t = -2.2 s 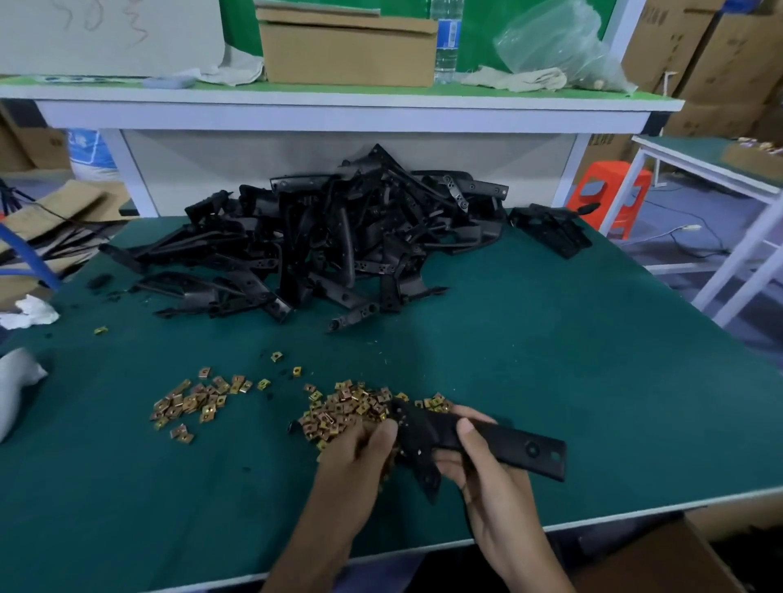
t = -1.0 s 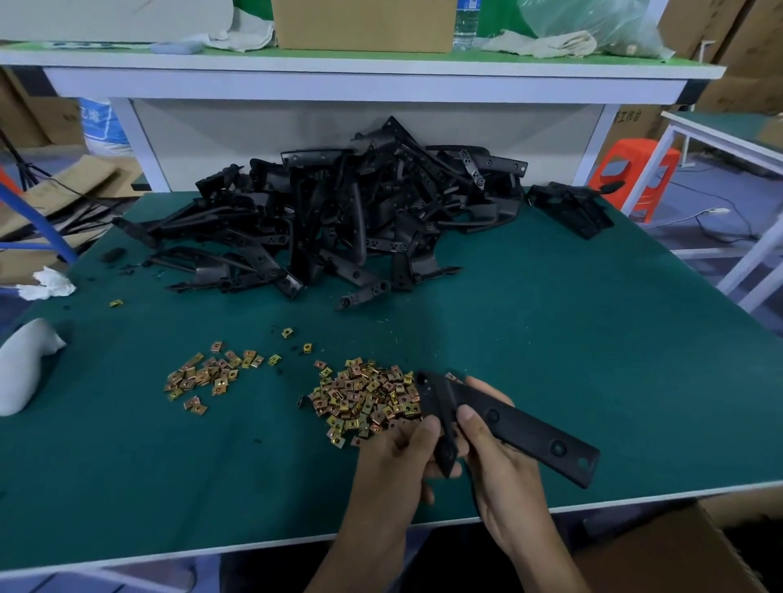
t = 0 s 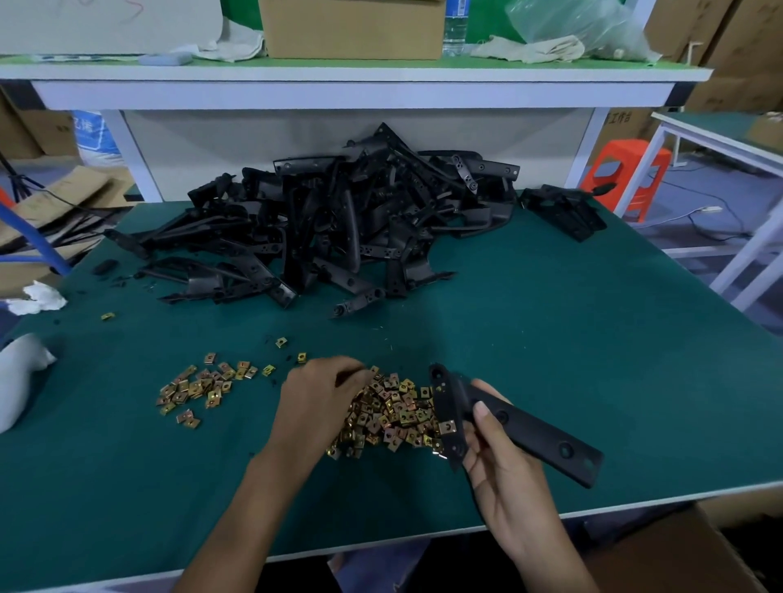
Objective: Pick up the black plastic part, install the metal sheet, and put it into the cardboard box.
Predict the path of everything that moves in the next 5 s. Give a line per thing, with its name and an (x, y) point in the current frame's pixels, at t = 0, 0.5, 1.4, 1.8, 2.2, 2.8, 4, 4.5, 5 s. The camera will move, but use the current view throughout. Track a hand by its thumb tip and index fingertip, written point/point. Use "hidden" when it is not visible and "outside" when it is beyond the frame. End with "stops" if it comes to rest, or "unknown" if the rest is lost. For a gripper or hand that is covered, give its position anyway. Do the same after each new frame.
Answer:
black plastic bracket: (507, 422) (506, 424) (503, 422) (496, 425) (522, 453) hidden hidden hidden hidden
black plastic bracket: (351, 284) (351, 284) (351, 284) (351, 284) (351, 284) (351, 284) (340, 280) (460, 363) (488, 408)
brass metal clip: (447, 427) (446, 434) (442, 438) (430, 440) hidden hidden hidden hidden hidden
brass metal clip: hidden (394, 388) (419, 399) hidden hidden hidden hidden hidden hidden
left hand: (371, 367)/(372, 375) (394, 394)/(404, 370) (420, 395)/(433, 417) (422, 393)/(443, 408) (439, 400)/(456, 423) (487, 452)/(510, 454) (357, 427)/(376, 420) (344, 365)/(350, 349) (353, 362)/(365, 355)
right hand: (475, 410)/(466, 385) (473, 414)/(462, 388) (470, 415)/(462, 387) (458, 414)/(460, 387) (487, 448)/(488, 414) outside (336, 300)/(357, 290) (435, 380)/(441, 383) (451, 422)/(455, 431)

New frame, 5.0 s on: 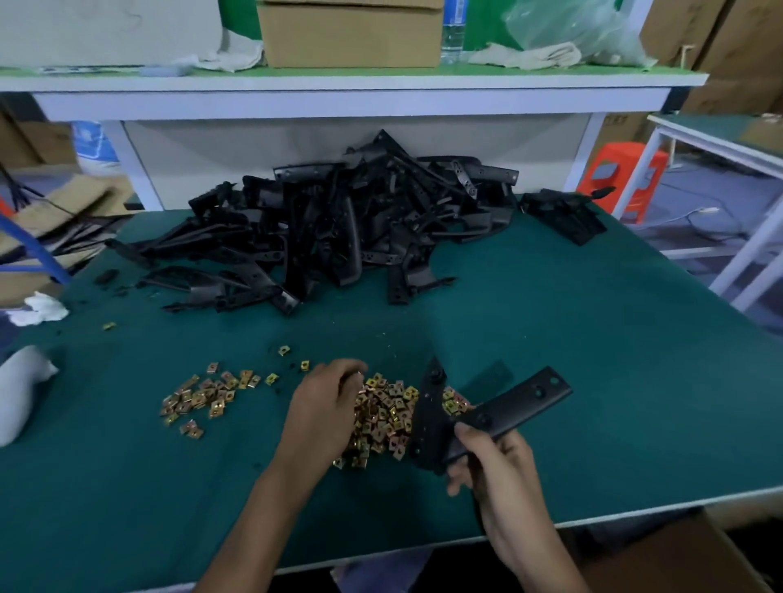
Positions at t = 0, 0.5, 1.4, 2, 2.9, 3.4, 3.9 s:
black plastic bracket: (492, 416) (481, 416) (479, 416) (477, 413) stops
brass metal clip: hidden (395, 425) (403, 445) (401, 441) (402, 443) (407, 442) (402, 448)
left hand: (355, 371)/(367, 363) (398, 432)/(402, 427) (395, 442)/(401, 443) (383, 387)/(402, 393) (350, 368)/(358, 387) (393, 395)/(403, 397) (400, 391)/(404, 425)
right hand: (455, 430)/(459, 439) (449, 428)/(458, 441) (447, 428)/(456, 449) (441, 424)/(449, 444) (442, 427)/(447, 447) (444, 428)/(451, 446) (441, 431)/(446, 451)

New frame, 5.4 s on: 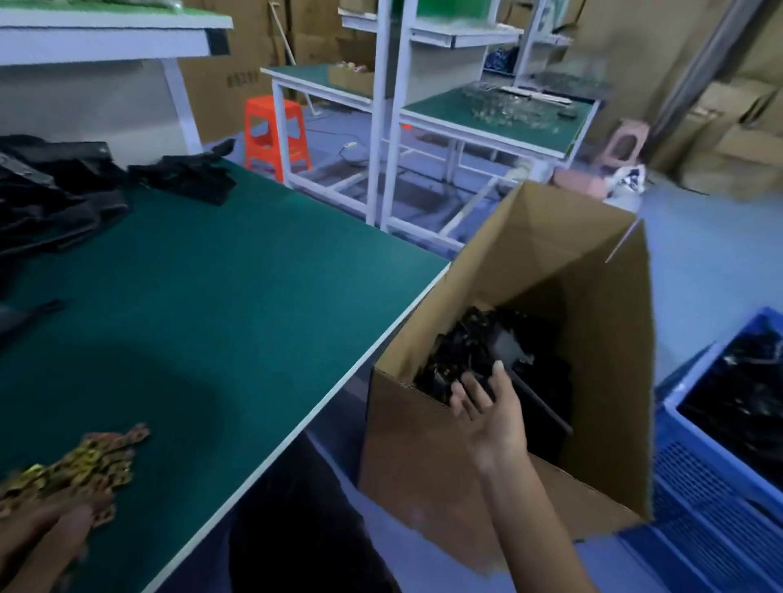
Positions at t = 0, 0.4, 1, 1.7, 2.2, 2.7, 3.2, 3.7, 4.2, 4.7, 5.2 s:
black plastic bracket: outside outside outside (183, 273) (195, 408) (132, 438) (127, 438) (60, 479) (78, 459) (134, 435) (181, 411)
brass metal clip: hidden hidden hidden hidden hidden outside outside (2, 515) (14, 503) (25, 491) (97, 438)

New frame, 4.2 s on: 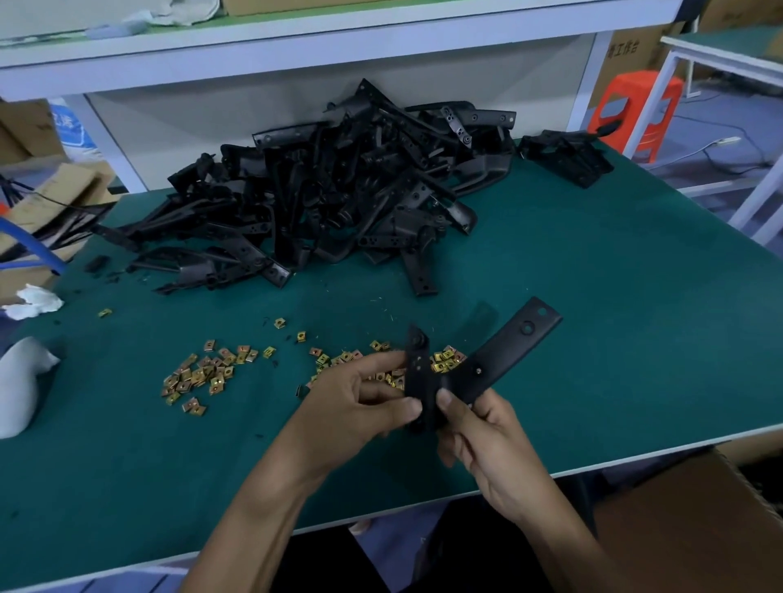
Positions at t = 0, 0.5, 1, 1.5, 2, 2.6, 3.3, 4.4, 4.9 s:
black plastic bracket: (475, 373) (511, 378) (535, 377) (533, 374) (510, 372) (499, 374) (488, 383) (507, 380) (491, 374)
brass metal clip: (435, 378) (437, 373) (475, 360) (477, 360) (443, 383) (430, 397) hidden (430, 396) (423, 398)
left hand: (423, 405)/(416, 359) (456, 385)/(435, 369) (432, 358)/(435, 365) (423, 355)/(421, 355) (400, 340)/(410, 339) (424, 351)/(436, 347) (435, 361)/(430, 355) (382, 338)/(398, 345) (415, 348)/(434, 364)
right hand: (440, 396)/(436, 399) (461, 380)/(444, 396) (491, 367)/(465, 363) (491, 367)/(468, 362) (464, 380)/(450, 384) (453, 386)/(437, 398) (444, 383)/(426, 397) (460, 386)/(441, 381) (453, 383)/(435, 389)

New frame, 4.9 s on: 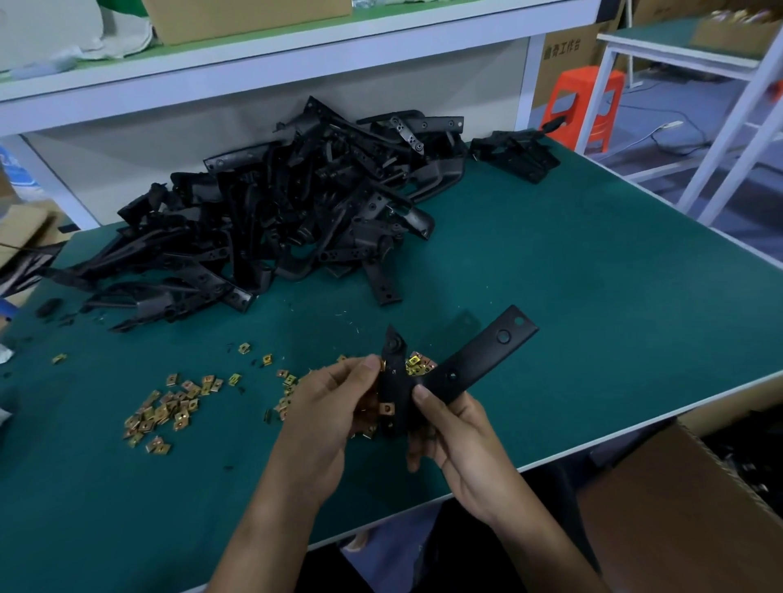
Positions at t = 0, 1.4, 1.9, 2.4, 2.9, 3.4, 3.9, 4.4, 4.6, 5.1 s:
black plastic bracket: (378, 269) (378, 269) (378, 273) (411, 394) (450, 406) (459, 397) (468, 394) (464, 393) (455, 396) (458, 392)
brass metal clip: hidden hidden hidden hidden hidden hidden (390, 393) (388, 398) (382, 416) (383, 405)

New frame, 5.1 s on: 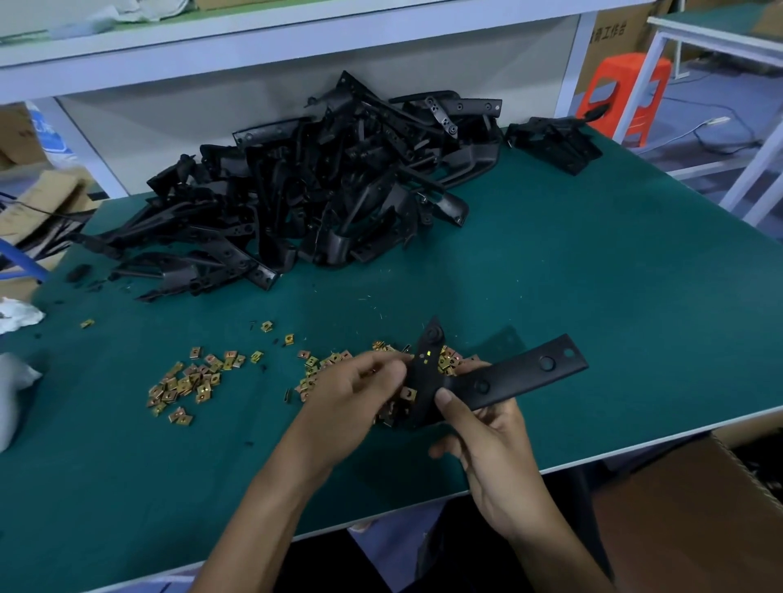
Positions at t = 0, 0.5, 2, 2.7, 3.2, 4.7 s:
black plastic bracket: (482, 386) (485, 388) (474, 389) (573, 442) hidden hidden
brass metal clip: (407, 394) (413, 398) (407, 415) (500, 450) hidden hidden
brass metal clip: hidden (378, 342) (405, 368) (512, 408) hidden hidden
left hand: (397, 368)/(414, 364) (376, 337)/(379, 336) (408, 378)/(404, 357) (461, 411)/(464, 384) (480, 404)/(494, 389) (387, 420)/(397, 422)
right hand: (439, 396)/(448, 377) (446, 399)/(451, 378) (436, 408)/(440, 385) (539, 466)/(540, 424) outside (367, 224)/(381, 241)

